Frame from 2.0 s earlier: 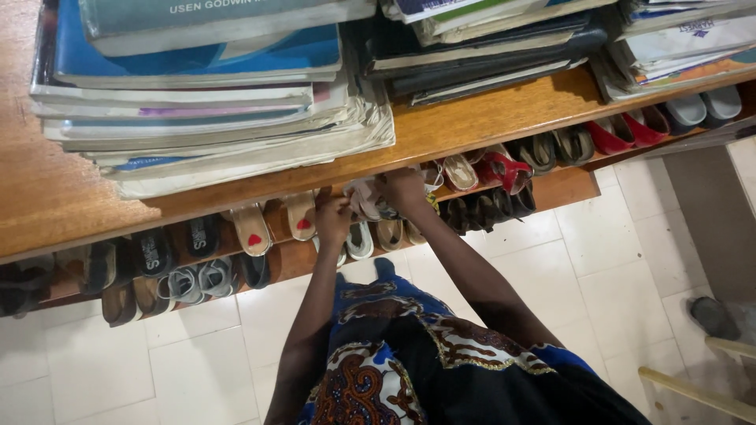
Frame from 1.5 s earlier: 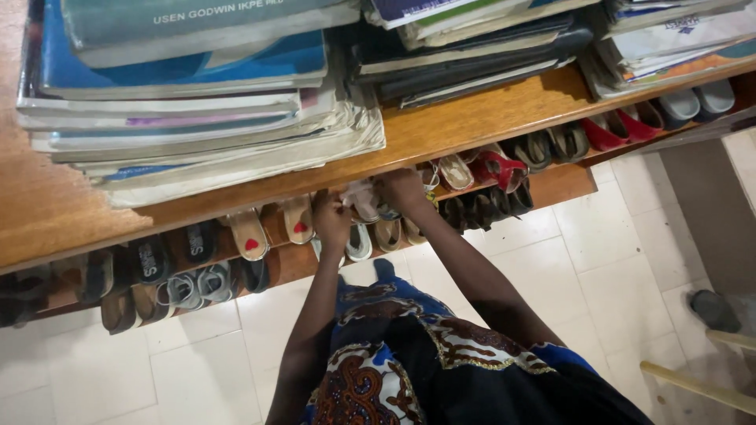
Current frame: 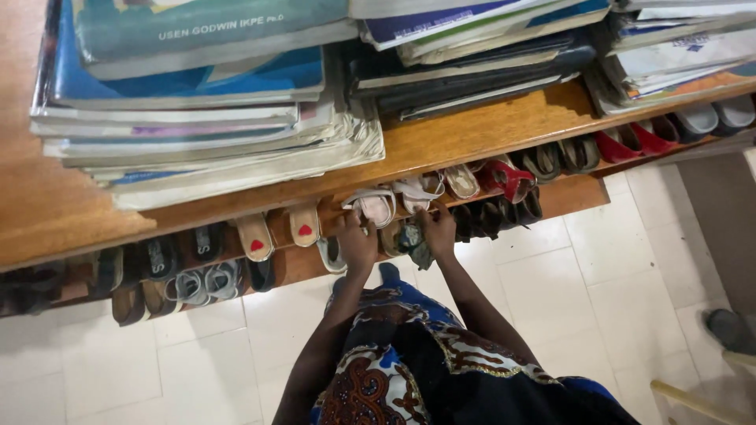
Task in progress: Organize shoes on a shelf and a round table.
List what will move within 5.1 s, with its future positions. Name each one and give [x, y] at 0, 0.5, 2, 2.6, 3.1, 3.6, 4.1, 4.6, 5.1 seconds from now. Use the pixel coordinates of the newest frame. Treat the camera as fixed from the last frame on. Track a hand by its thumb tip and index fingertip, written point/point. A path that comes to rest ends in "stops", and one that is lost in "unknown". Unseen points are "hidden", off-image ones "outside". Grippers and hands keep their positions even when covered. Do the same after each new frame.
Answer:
beige sandal with red heart: [304, 224] [304, 224] [311, 214] [320, 212] [321, 214] [326, 216] stops
crumpled grey-green cloth: [412, 241] [395, 272] [325, 272] [332, 268] [330, 267] [336, 274] [334, 261] stops
left hand: [371, 222]/[356, 211] [359, 230]/[338, 215] [305, 239]/[298, 221] [312, 234]/[304, 216] [314, 233]/[306, 216] [318, 233]/[305, 209] [325, 242]/[302, 205] stops
right hand: [418, 208]/[429, 203] [394, 240]/[391, 239] [319, 236]/[327, 222] [326, 231]/[330, 220] [328, 230]/[334, 213] [324, 249]/[334, 215] [331, 243]/[335, 219] stops

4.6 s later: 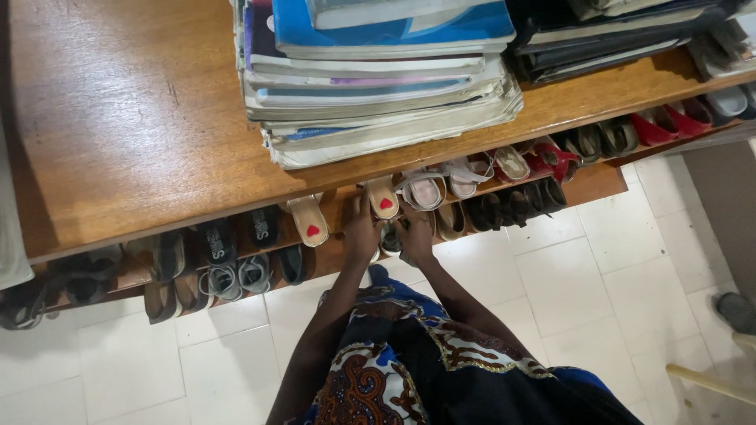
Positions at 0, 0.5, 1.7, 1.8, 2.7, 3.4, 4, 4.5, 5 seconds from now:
beige sandal with red heart: [308, 221] [308, 221] [308, 221] [308, 221] [290, 218] [310, 216] [314, 213] stops
crumpled grey-green cloth: [399, 237] [398, 236] [440, 226] [436, 229] [325, 268] [336, 265] [336, 252] stops
left hand: [384, 222]/[365, 184] [386, 222]/[365, 186] [367, 233]/[353, 203] [345, 230]/[329, 208] [304, 246]/[285, 215] [321, 241]/[306, 209] stops
right hand: [393, 223]/[398, 200] [393, 222]/[401, 197] [454, 198]/[474, 189] [451, 202]/[473, 196] [316, 233]/[324, 223] [328, 228]/[336, 218] [330, 235]/[339, 212] stops

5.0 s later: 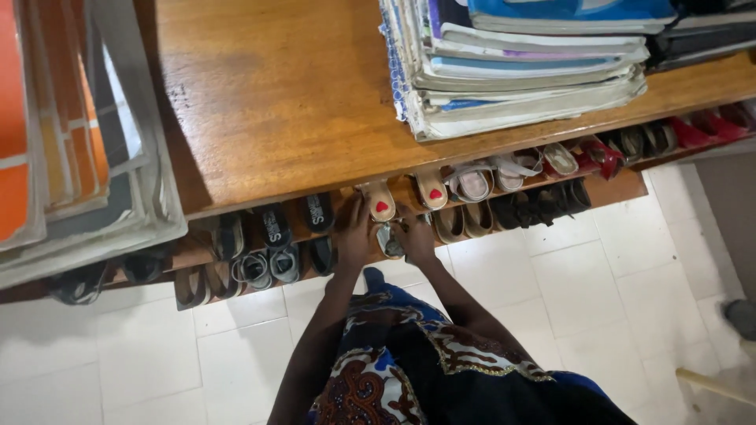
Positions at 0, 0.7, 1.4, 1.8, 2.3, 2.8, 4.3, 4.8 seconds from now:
black slide with white lettering: [317, 213] [313, 209] [318, 211] [326, 208] [328, 209] [332, 210] stops
black slide with white lettering: [273, 226] [266, 216] [287, 216] [290, 215] [288, 217] [279, 221] [273, 226] [273, 226]
crumpled grey-green cloth: [395, 240] [336, 260] [321, 259] [330, 256] [331, 256] [330, 255] [345, 249] [344, 249]
left hand: [382, 227]/[365, 197] [291, 228]/[263, 209] [298, 225]/[264, 206] [308, 222]/[273, 198] [310, 226]/[265, 201] [294, 227]/[254, 212] [338, 213]/[318, 191] [340, 217]/[322, 196]
right hand: [391, 224]/[398, 204] [319, 219]/[335, 199] [319, 218]/[322, 214] [329, 215]/[331, 207] [331, 213]/[335, 203] [332, 213]/[337, 211] [344, 232]/[356, 217] [343, 234]/[357, 213]

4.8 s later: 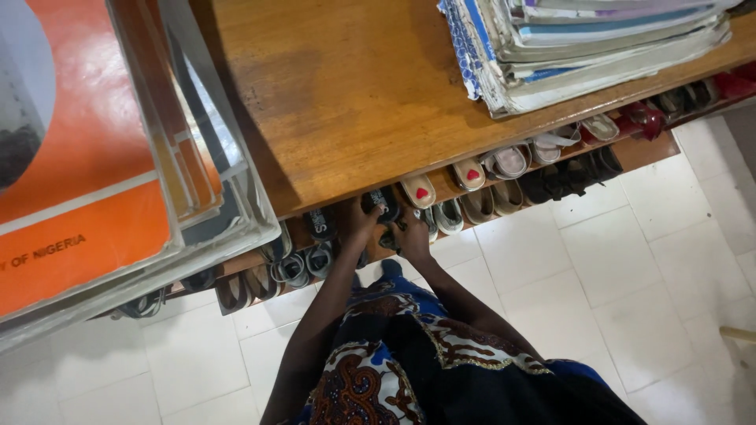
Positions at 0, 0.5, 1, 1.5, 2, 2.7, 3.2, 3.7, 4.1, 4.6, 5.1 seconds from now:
black slide with white lettering: [319, 223] [319, 223] [319, 223] [319, 219] [322, 212] [335, 213] [339, 217] stops
crumpled grey-green cloth: [391, 238] [391, 241] [390, 240] [373, 272] [346, 271] [354, 270] [386, 240] [375, 241] [375, 244] [381, 239] [382, 237]
left hand: [383, 207]/[362, 188] [385, 206]/[364, 185] [385, 207]/[363, 190] [345, 212]/[335, 200] [329, 223]/[300, 203] [336, 223]/[314, 207] [337, 223]/[327, 213] [338, 221]/[321, 208] [341, 224]/[330, 216] [343, 241]/[322, 208] [338, 240]/[323, 205]
right hand: [389, 224]/[400, 201] [382, 226]/[401, 199] [385, 224]/[403, 198] [365, 251]/[370, 238] [327, 226]/[339, 208] [344, 228]/[341, 221] [373, 223]/[397, 194] [364, 227]/[378, 195] [367, 230]/[382, 194] [372, 229]/[377, 195] [374, 229]/[379, 196]

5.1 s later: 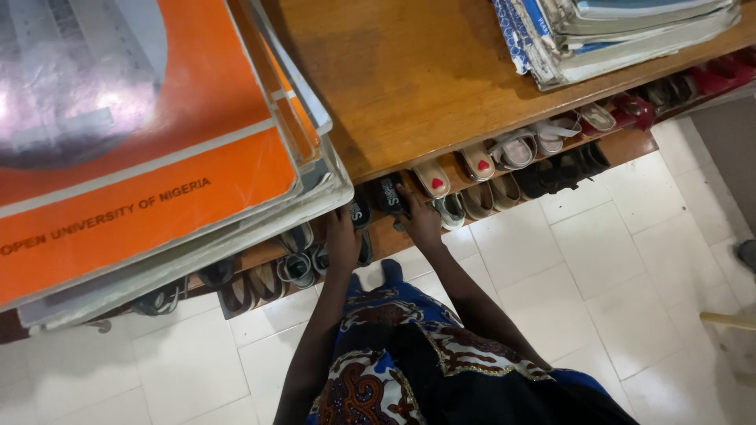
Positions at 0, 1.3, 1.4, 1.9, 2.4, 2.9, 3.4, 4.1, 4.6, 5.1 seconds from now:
dark sandal with pale trim: [297, 237] [290, 230] [289, 228] [296, 233] [305, 234] [306, 233] [304, 214] [304, 214] hidden hidden
crumpled grey-green cloth: [403, 224] [331, 279] [325, 276] [317, 277] [325, 274] [324, 266] [334, 285] [432, 330] [523, 347] [632, 327]
left hand: [360, 228]/[346, 193] [289, 237]/[260, 236] [291, 238]/[268, 234] [295, 233]/[275, 220] [300, 231]/[289, 220] [303, 233]/[289, 220] [298, 266]/[290, 250] [426, 296]/[417, 305] [541, 323]/[536, 329] [644, 306]/[632, 317]
right hand: [394, 216]/[400, 184] [307, 242]/[313, 230] [307, 237]/[322, 226] [309, 235]/[309, 233] [315, 230]/[324, 223] [321, 249]/[328, 219] [332, 262]/[347, 243] [441, 306]/[442, 305] [554, 330]/[544, 329] [642, 321]/[661, 324]

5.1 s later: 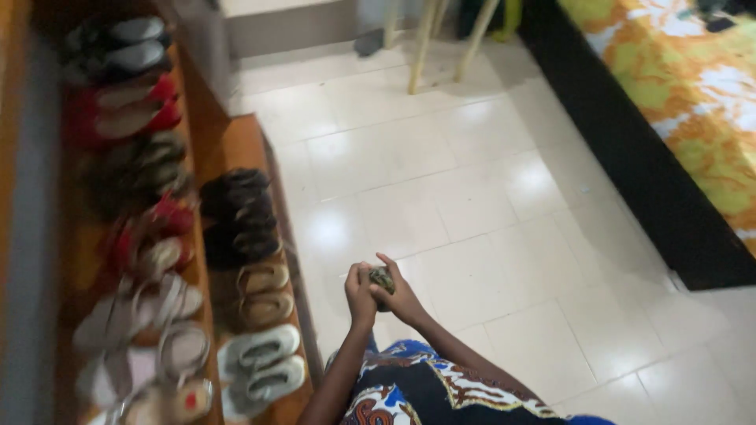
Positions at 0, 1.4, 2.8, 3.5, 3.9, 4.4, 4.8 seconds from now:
crumpled grey-green cloth: [380, 283] [407, 86] outside outside outside outside outside
left hand: [362, 264]/[373, 271] [396, 75]/[389, 78] outside outside outside outside outside
right hand: [371, 288]/[379, 255] [403, 76]/[400, 81] outside outside outside outside outside

